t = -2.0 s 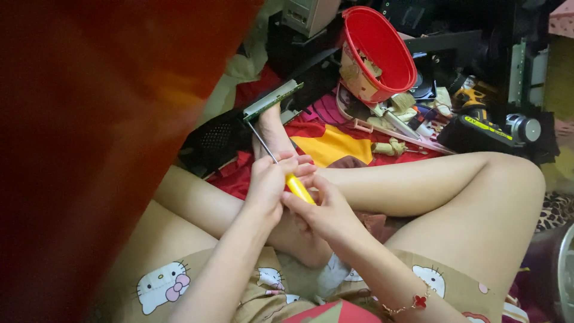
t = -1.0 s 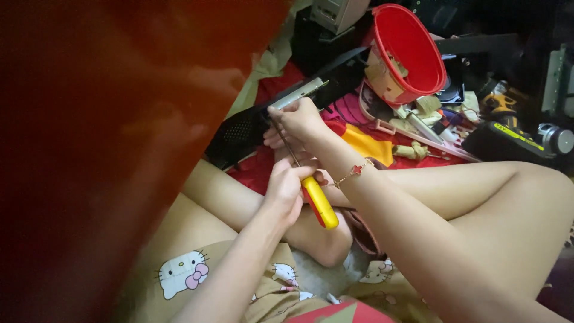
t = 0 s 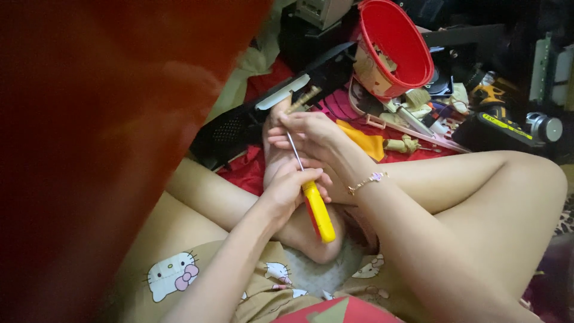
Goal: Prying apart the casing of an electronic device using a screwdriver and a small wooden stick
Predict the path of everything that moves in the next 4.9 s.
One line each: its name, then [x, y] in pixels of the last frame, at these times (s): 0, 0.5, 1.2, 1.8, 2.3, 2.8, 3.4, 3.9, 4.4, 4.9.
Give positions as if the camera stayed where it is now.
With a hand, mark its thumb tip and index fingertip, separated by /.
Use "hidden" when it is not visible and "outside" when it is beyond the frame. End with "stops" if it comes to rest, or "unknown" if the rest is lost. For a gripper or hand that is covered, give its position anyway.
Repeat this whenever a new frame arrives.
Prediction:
yellow and red screwdriver: [309, 185] [302, 213] [286, 171] [283, 169] [285, 162] [287, 159] [284, 162] [284, 154] [342, 134] [354, 148]
narrow green and tan circuit strip: [301, 100] [368, 113] [305, 161] [296, 165] [298, 160] [300, 151] [412, 110] [463, 113] stops
long black plastic device casing: [275, 105] [275, 105] [275, 105] [275, 105] [275, 105] [275, 105] [275, 105] [275, 105] [271, 114] [287, 96]
left hand: [318, 169]/[316, 164] [341, 200]/[346, 208] [313, 143]/[304, 168] [306, 137]/[300, 161] [306, 133]/[299, 158] [309, 128]/[307, 150] [309, 130]/[316, 149] [297, 127]/[309, 138] [334, 96]/[319, 96] [299, 76]/[282, 67]
right hand: [278, 115]/[277, 123] [346, 113]/[344, 123] [303, 205]/[307, 207] [333, 164]/[330, 170] [430, 34]/[419, 40] [313, 160]/[310, 170] [400, 127]/[384, 135] [415, 118]/[416, 121] [333, 170]/[331, 169] [362, 152]/[351, 162]

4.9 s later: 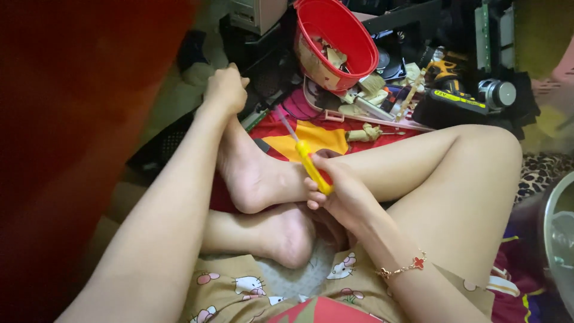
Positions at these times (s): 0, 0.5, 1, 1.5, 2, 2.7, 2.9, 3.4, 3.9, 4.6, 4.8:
yellow and red screwdriver: [303, 149] [299, 149] [297, 149] [295, 150] [295, 150] [301, 140] [297, 138] [288, 138] [291, 147] [297, 131] [299, 130]
long black plastic device casing: [240, 101] [235, 107] [238, 110] [238, 113] [238, 115] [237, 112] [240, 111] [242, 113] [236, 115] stops
left hand: [248, 80]/[230, 73] [237, 91]/[227, 89] [237, 93]/[227, 88] [239, 96]/[229, 93] [239, 97]/[229, 93] [239, 92]/[229, 86] [242, 93]/[229, 84] [243, 99]/[233, 88] stops
right hand: [311, 152]/[304, 162] [300, 154]/[299, 153] [301, 153]/[299, 152] [298, 151]/[294, 153] [300, 153]/[296, 153] [309, 141]/[310, 148] [300, 141]/[299, 145] [299, 155]/[290, 141] [327, 171]/[293, 137] [301, 132]/[308, 130] [310, 137]/[305, 122]

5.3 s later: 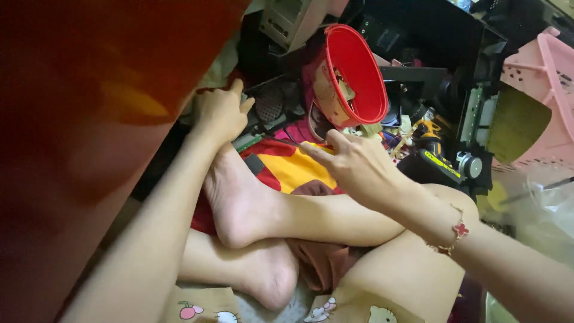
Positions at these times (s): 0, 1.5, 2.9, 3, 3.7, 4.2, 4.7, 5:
yellow and red screwdriver: [307, 148] [300, 155] [303, 160] stops
long black plastic device casing: [245, 118] [223, 120] stops
left hand: [252, 99]/[237, 84] [277, 156]/[297, 131] [294, 159]/[307, 153] [295, 162]/[309, 155] [297, 160]/[305, 152] [296, 164]/[302, 154] [299, 161]/[309, 144] [297, 154]/[301, 152]
right hand: [332, 159]/[304, 141] [318, 181]/[316, 155] [306, 174]/[306, 155] [313, 176]/[303, 153] [307, 176]/[314, 152] [314, 179]/[305, 153] [316, 172]/[310, 150] [314, 157]/[312, 174]

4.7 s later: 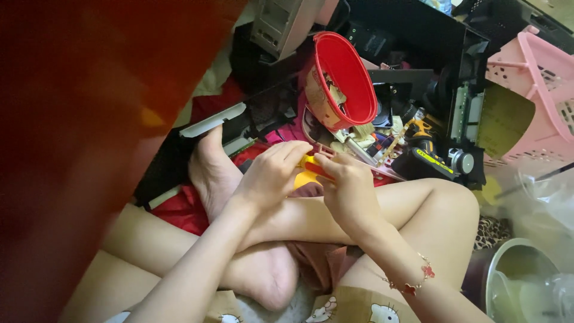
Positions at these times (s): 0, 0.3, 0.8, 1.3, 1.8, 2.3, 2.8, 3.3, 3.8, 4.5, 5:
yellow and red screwdriver: [304, 162] [304, 164] [303, 169] [302, 171] [328, 175] stops
long black plastic device casing: [226, 129] [226, 129] [226, 129] [226, 129] [226, 129] [237, 112] [234, 111] [237, 113] [240, 110] [237, 110] [233, 109]
long green circuit strip: [239, 151] [239, 151] [239, 151] [239, 151] [239, 151] [249, 140] [246, 144] [245, 146] [244, 142] [233, 144] [237, 135]
left hand: [301, 166]/[310, 150] [300, 160]/[303, 158] [304, 179]/[313, 161] [313, 168]/[311, 168] [299, 169]/[308, 152] [238, 110]/[235, 75] [239, 97]/[233, 102] [236, 103]/[236, 107] [237, 95]/[237, 99] [232, 99]/[245, 78] [226, 99]/[242, 75]
right hand: [318, 177]/[311, 156] [316, 162]/[315, 179] [309, 192]/[314, 173] [315, 194]/[320, 181] [347, 196]/[350, 176] [257, 134]/[256, 153] [257, 133]/[253, 145] [257, 136]/[253, 145] [239, 138]/[241, 147] [237, 135]/[236, 142] [236, 131]/[232, 136]

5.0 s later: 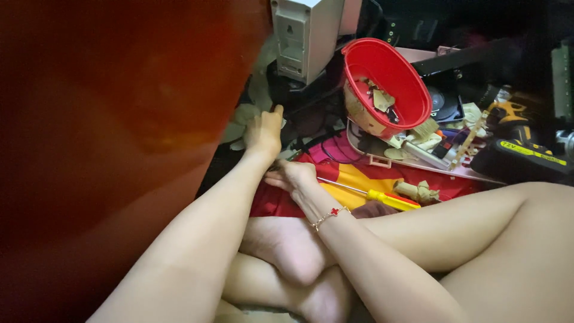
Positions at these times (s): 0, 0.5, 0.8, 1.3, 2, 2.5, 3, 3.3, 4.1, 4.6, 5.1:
long green circuit strip: [278, 165] [274, 172] [279, 168] [282, 165] [285, 160] [280, 173] [285, 165] [287, 167] [289, 167] stops
left hand: [263, 134]/[275, 108] [263, 132]/[274, 107] [264, 132]/[275, 107] [266, 131]/[275, 106] [266, 132]/[276, 108] [265, 133]/[275, 110] [267, 129]/[276, 109] [267, 130]/[275, 110] [274, 129]/[281, 114] stops
right hand: [276, 162]/[275, 166] [278, 163]/[280, 168] [283, 154]/[287, 168] [291, 151]/[292, 159] [293, 152]/[292, 160] [290, 158]/[289, 168] [294, 154]/[291, 163] [293, 156]/[292, 167] [296, 158]/[297, 165] [299, 157]/[300, 164] [305, 155]/[304, 167]

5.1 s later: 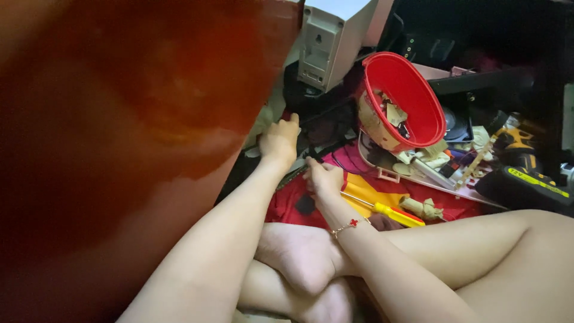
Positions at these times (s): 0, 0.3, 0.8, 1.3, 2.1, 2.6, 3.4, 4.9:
yellow and red screwdriver: [378, 208] [378, 208] [378, 208] [378, 208] [388, 212] [393, 214] [389, 209] [361, 207]
long black plastic device casing: [295, 144] [295, 145] [296, 145] [297, 145] [302, 138] [304, 137] [301, 137] [306, 138]
long green circuit strip: [296, 173] [296, 174] [296, 175] [294, 176] [308, 172] stops
left hand: [285, 135]/[290, 117] [282, 135]/[289, 118] [282, 137]/[290, 120] [290, 132]/[291, 121] [297, 127]/[299, 116] [296, 126]/[303, 110] [290, 128]/[295, 128] [290, 142]/[294, 137]
right hand: [310, 161]/[308, 174] [310, 160]/[313, 164] [313, 158]/[314, 166] [313, 160]/[316, 167] [318, 172]/[332, 166] [393, 225]/[412, 200] [408, 223]/[411, 208] [372, 211]/[366, 228]

